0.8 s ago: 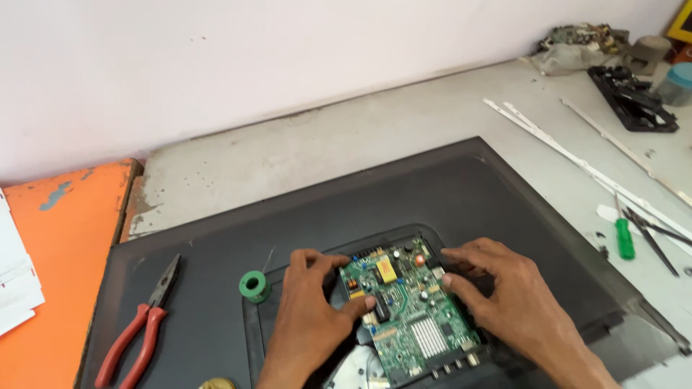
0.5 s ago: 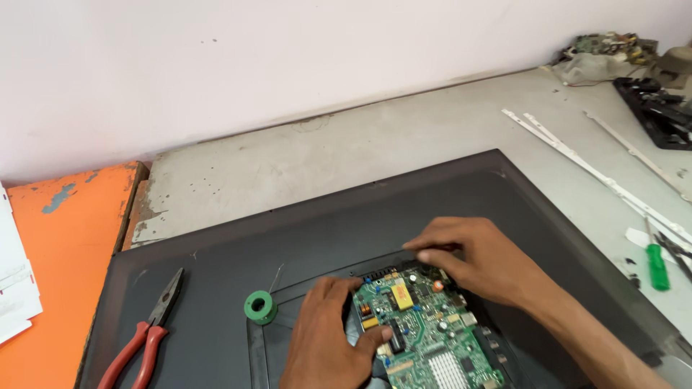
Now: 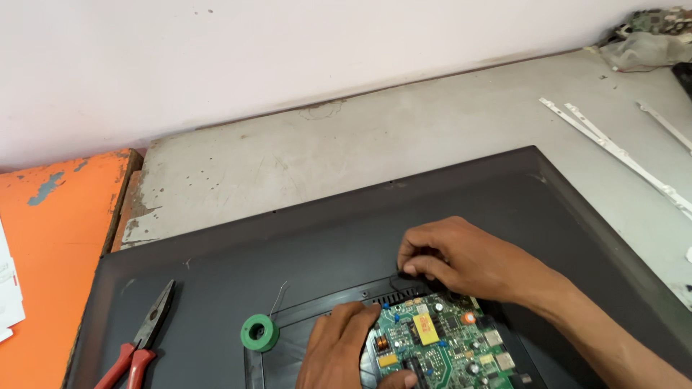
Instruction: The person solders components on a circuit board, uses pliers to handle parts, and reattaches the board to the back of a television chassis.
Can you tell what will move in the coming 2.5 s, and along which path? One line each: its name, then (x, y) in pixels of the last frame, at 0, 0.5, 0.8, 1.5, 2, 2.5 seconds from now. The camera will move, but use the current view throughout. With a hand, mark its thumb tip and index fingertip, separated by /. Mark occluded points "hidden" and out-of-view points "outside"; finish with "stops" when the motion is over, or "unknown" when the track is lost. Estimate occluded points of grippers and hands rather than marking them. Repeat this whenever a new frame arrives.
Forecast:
green circuit board: (446, 353) (438, 328) (437, 324) (442, 334) stops
left hand: (418, 369)/(372, 305) (388, 326)/(379, 306) (388, 323)/(382, 309) (389, 333)/(385, 310) (392, 335)/(385, 309) (396, 339)/(386, 310)
right hand: (407, 268)/(407, 270) (407, 268)/(411, 272) (399, 279)/(404, 283) (414, 279)/(412, 283) (407, 283)/(408, 289) (416, 293)/(417, 292)

